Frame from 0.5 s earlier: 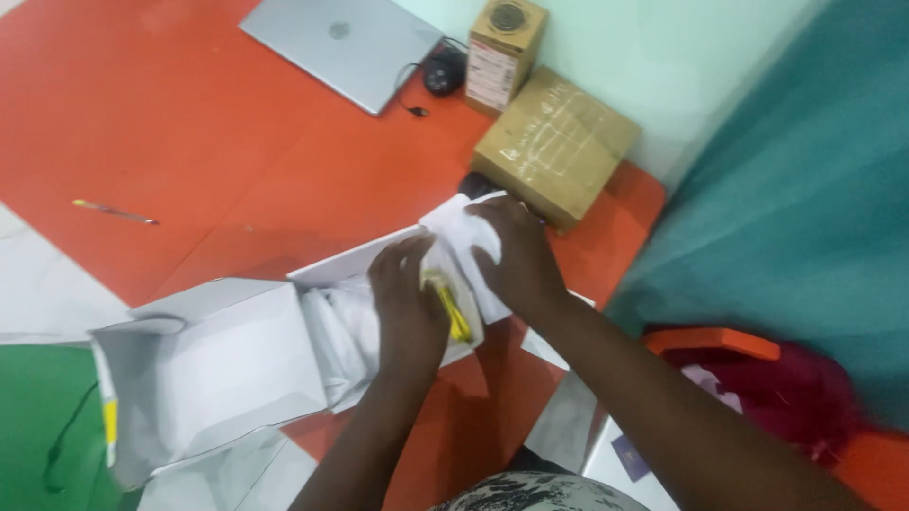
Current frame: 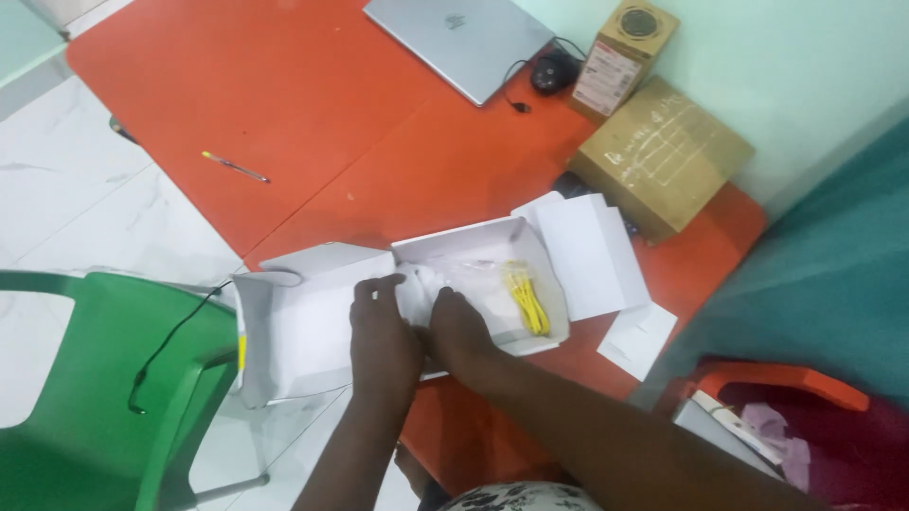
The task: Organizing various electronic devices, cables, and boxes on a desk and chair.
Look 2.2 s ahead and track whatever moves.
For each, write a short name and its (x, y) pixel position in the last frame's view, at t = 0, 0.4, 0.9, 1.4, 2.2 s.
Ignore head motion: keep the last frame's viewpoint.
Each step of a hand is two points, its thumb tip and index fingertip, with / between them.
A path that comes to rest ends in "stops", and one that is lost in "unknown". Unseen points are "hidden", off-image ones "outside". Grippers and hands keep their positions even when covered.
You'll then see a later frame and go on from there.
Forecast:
white device in a translucent plastic bag: (418, 298) (451, 297) (434, 258) (440, 274) (441, 298)
left hand: (415, 335)/(400, 276) (420, 301)/(418, 275) (428, 239)/(427, 214) (398, 233)/(409, 238) (420, 256)/(410, 240)
right hand: (415, 332)/(439, 313) (470, 298)/(486, 288) (453, 312)/(464, 290) (492, 281)/(500, 241) (470, 259)/(474, 263)

